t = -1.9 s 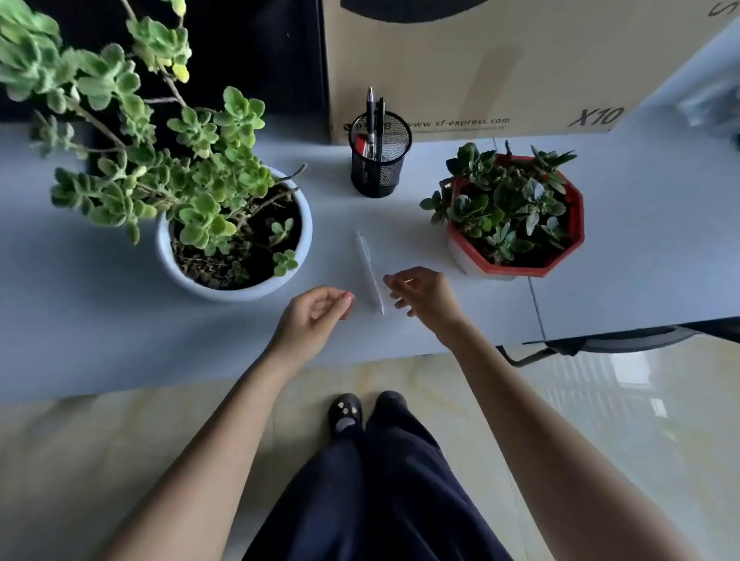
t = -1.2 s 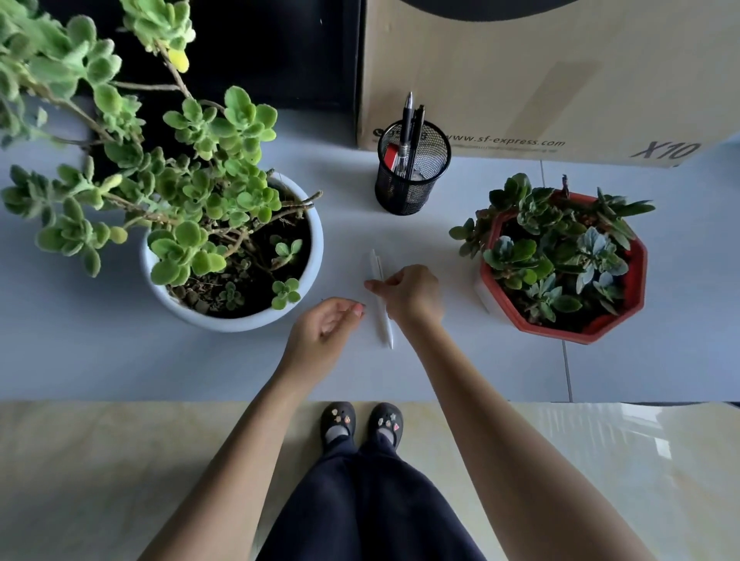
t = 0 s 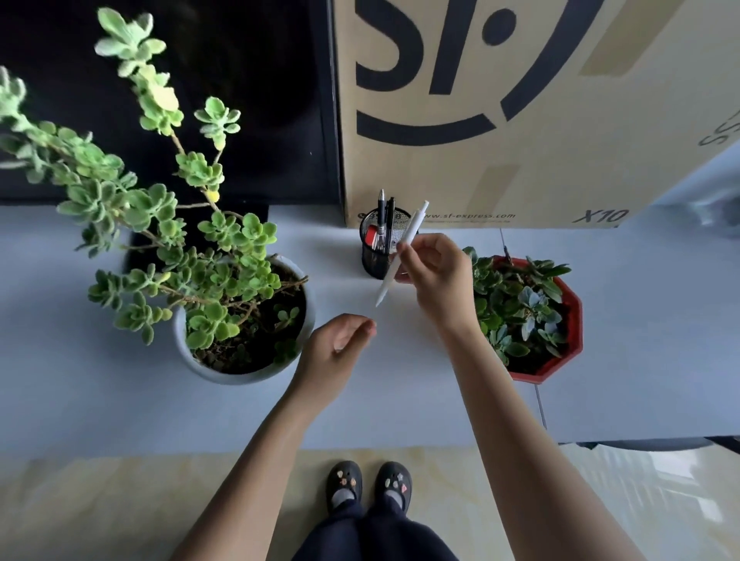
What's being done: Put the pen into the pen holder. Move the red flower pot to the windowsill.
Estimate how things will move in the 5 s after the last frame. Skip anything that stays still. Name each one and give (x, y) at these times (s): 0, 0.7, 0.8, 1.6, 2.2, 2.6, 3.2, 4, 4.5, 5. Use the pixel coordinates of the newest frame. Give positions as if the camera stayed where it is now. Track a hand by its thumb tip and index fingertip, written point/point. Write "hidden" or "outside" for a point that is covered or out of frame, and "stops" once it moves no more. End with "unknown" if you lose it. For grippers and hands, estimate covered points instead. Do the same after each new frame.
white pen: (401, 253) (426, 192) (422, 195) (398, 220) (397, 227) stops
left hand: (369, 324)/(378, 330) (385, 288)/(394, 292) (384, 287)/(393, 292) (377, 282)/(386, 286) (382, 276)/(391, 280) (419, 260)/(434, 263) (467, 307)/(484, 312) (484, 343)/(478, 316) (486, 346)/(476, 311) (492, 347)/(484, 311)
right hand: (402, 246)/(406, 252) (431, 181)/(441, 178) (427, 181)/(437, 181) (397, 208)/(402, 212) (404, 199)/(410, 202) (448, 176)/(452, 178) (602, 299)/(595, 302) (571, 348)/(558, 330) (561, 346)/(546, 327) (564, 346)/(539, 337)

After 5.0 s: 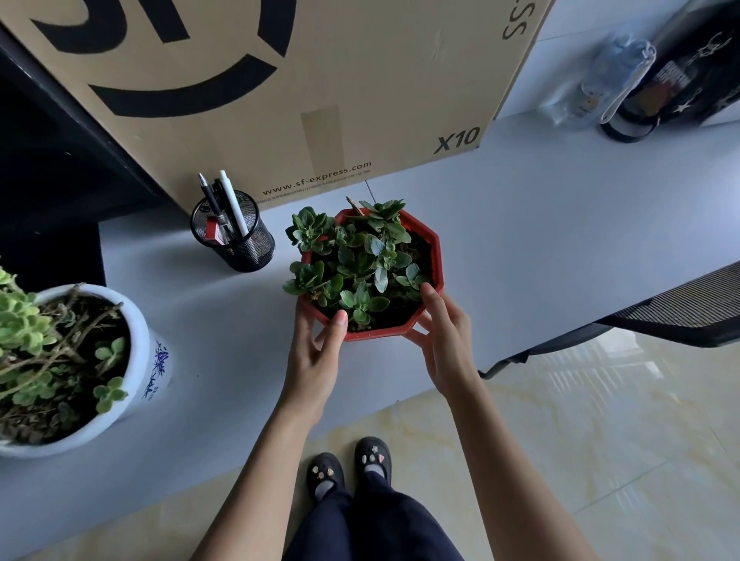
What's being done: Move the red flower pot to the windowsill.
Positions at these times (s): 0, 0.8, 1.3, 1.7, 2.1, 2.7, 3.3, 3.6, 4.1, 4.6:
red octagonal flower pot with small plant: (370, 273) (483, 297) outside outside outside outside outside outside outside outside
left hand: (345, 311)/(328, 276) (440, 331)/(438, 279) outside outside outside outside outside outside outside outside
right hand: (420, 286)/(401, 284) (540, 339)/(514, 321) outside outside outside outside outside outside outside outside

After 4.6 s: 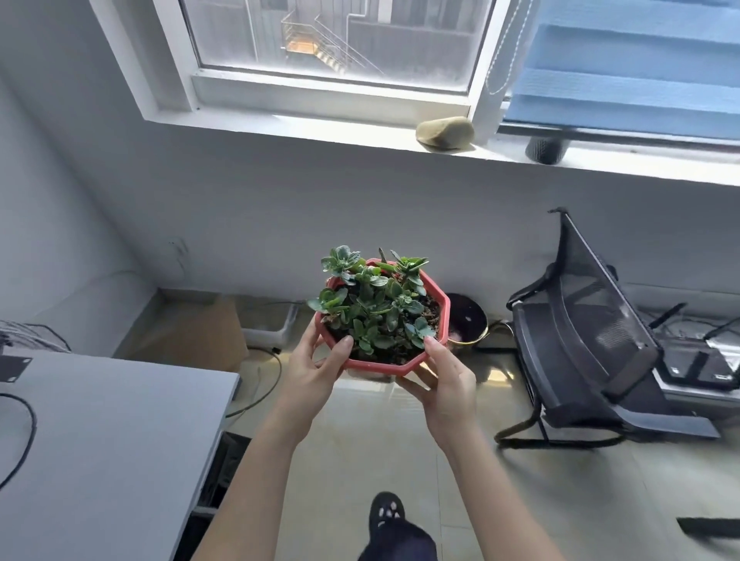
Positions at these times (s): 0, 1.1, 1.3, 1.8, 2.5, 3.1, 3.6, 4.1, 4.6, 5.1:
red octagonal flower pot with small plant: (382, 318) (342, 196) (331, 182) (322, 154) (328, 117) (325, 112) stops
left hand: (355, 336)/(335, 306) (324, 181)/(315, 172) (310, 163)/(300, 157) (300, 127)/(289, 127) (310, 87)/(305, 82) (302, 82)/(299, 81) (299, 78)/(298, 85) (297, 78)/(295, 85) (294, 82)/(293, 86) (282, 96)/(284, 100)
right hand: (421, 341)/(411, 343) (368, 180)/(361, 188) (351, 164)/(347, 171) (339, 136)/(334, 138) (346, 102)/(342, 101) (337, 90)/(336, 97) (333, 82)/(336, 100) (334, 82)/(338, 98) (339, 88)/(341, 100) (328, 102)/(326, 112)

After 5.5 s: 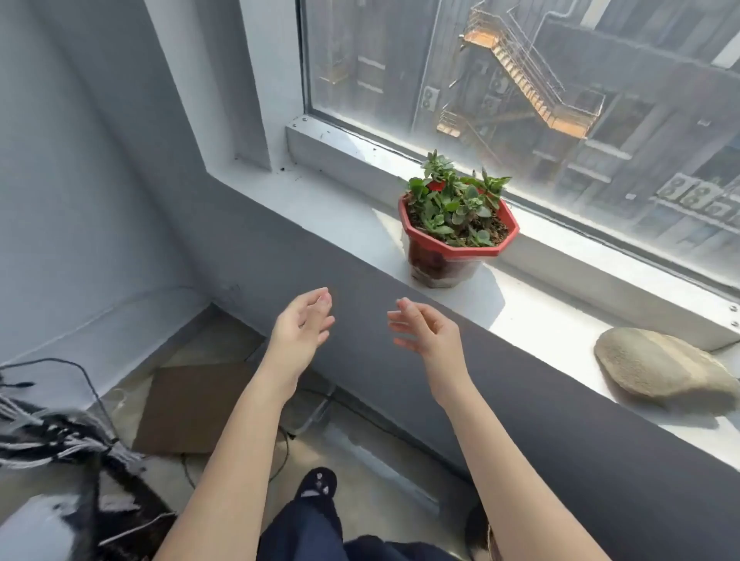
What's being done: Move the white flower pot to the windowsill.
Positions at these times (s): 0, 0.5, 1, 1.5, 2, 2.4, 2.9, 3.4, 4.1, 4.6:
left hand: (326, 296)/(328, 288) (201, 460)/(208, 436) outside unknown
right hand: (405, 302)/(393, 306) (291, 411)/(285, 418) outside unknown

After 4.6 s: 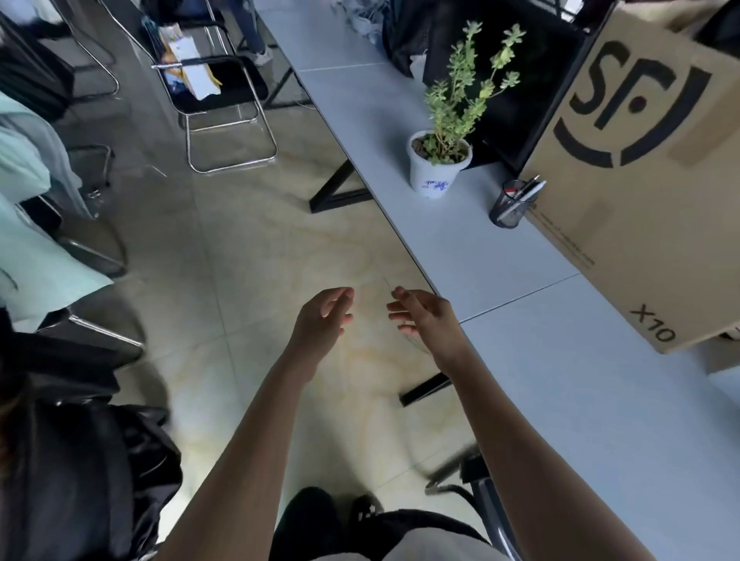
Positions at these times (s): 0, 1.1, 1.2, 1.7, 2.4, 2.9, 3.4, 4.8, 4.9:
left hand: (349, 291)/(354, 286) (333, 149)/(338, 151) (342, 139)/(346, 142) (387, 124)/(390, 130) (401, 136)/(403, 142) (419, 137)/(423, 140) (420, 135)/(428, 129) (432, 140)/(440, 137) (434, 141)/(443, 140)
right hand: (397, 288)/(389, 297) (365, 163)/(360, 177) (372, 154)/(365, 164) (414, 139)/(406, 147) (442, 158)/(438, 168) (452, 165)/(444, 173) (449, 164)/(440, 166) (445, 164)/(440, 177) (445, 167)/(440, 184)

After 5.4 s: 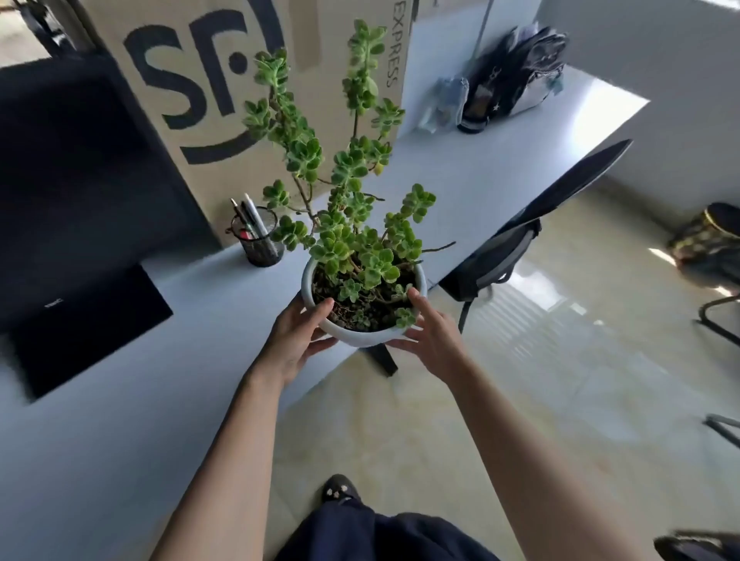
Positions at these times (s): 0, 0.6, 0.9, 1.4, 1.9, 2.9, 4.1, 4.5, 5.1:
white round flower pot with tall succulent: (363, 296) (532, 349) (604, 368) (673, 324) (689, 249) outside outside outside outside
left hand: (332, 300)/(334, 283) (507, 343)/(506, 328) (579, 358)/(574, 341) (656, 308)/(643, 301) (674, 228)/(664, 227) outside outside outside outside
right hand: (404, 295)/(390, 306) (578, 365)/(556, 370) (654, 388)/(630, 391) (725, 346)/(692, 350) (731, 269)/(701, 274) outside outside outside outside

